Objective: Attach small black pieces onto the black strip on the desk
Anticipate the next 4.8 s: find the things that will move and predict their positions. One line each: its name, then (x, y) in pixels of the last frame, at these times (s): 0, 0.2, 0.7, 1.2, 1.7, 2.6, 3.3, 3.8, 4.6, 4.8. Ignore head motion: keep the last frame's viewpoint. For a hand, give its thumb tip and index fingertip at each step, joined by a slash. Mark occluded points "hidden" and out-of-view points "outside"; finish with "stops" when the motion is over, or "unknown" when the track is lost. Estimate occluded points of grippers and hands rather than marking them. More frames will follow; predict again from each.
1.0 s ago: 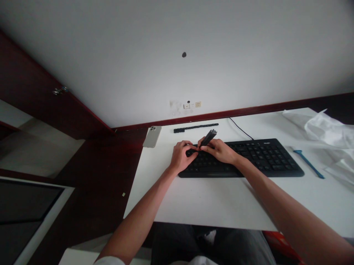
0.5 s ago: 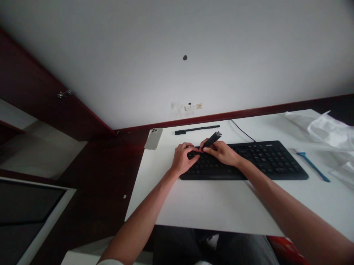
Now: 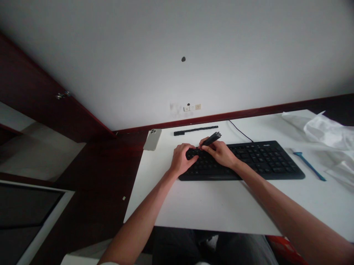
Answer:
black keycap puller tool: (211, 139) (214, 137) (215, 134) (215, 133) (215, 132) (215, 132) (216, 132) (215, 133) (211, 136) (211, 136)
small black keycap: (197, 149) (197, 151) (196, 150) (186, 142) (187, 139) (186, 133) stops
left hand: (196, 156)/(196, 150) (196, 156)/(196, 152) (194, 152)/(194, 150) (185, 143)/(184, 142) (186, 141)/(186, 138) (186, 135)/(187, 134) (186, 135)/(186, 130) (198, 153)/(199, 151) (196, 158)/(201, 153) (195, 158)/(201, 154)
right hand: (202, 146)/(200, 146) (204, 144)/(202, 143) (205, 142)/(204, 141) (206, 141)/(204, 140) (206, 140)/(204, 140) (206, 140)/(205, 139) (206, 140)/(205, 140) (206, 140)/(205, 140) (204, 145)/(203, 145) (204, 145)/(203, 145)

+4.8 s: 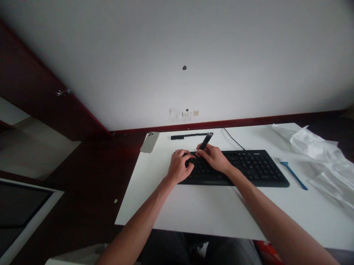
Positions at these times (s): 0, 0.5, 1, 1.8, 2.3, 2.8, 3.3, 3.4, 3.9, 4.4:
black keycap puller tool: (205, 142) (205, 143) (206, 142) (201, 148) (209, 145) (213, 138) (219, 135) stops
small black keycap: hidden hidden hidden hidden (197, 156) (196, 157) (188, 146) (187, 144) (187, 144) (185, 138)
left hand: (190, 162)/(196, 158) (191, 162)/(195, 158) (191, 163)/(196, 158) (194, 160)/(194, 157) (196, 160)/(196, 157) (195, 160)/(195, 157) (187, 146)/(187, 145) (187, 145)/(186, 144) (186, 145)/(186, 144) (184, 140)/(186, 139)
right hand: (198, 150)/(197, 150) (198, 151)/(196, 150) (198, 150)/(198, 150) (197, 156)/(193, 155) (201, 154)/(199, 155) (203, 145)/(203, 144) (210, 140)/(209, 141) stops

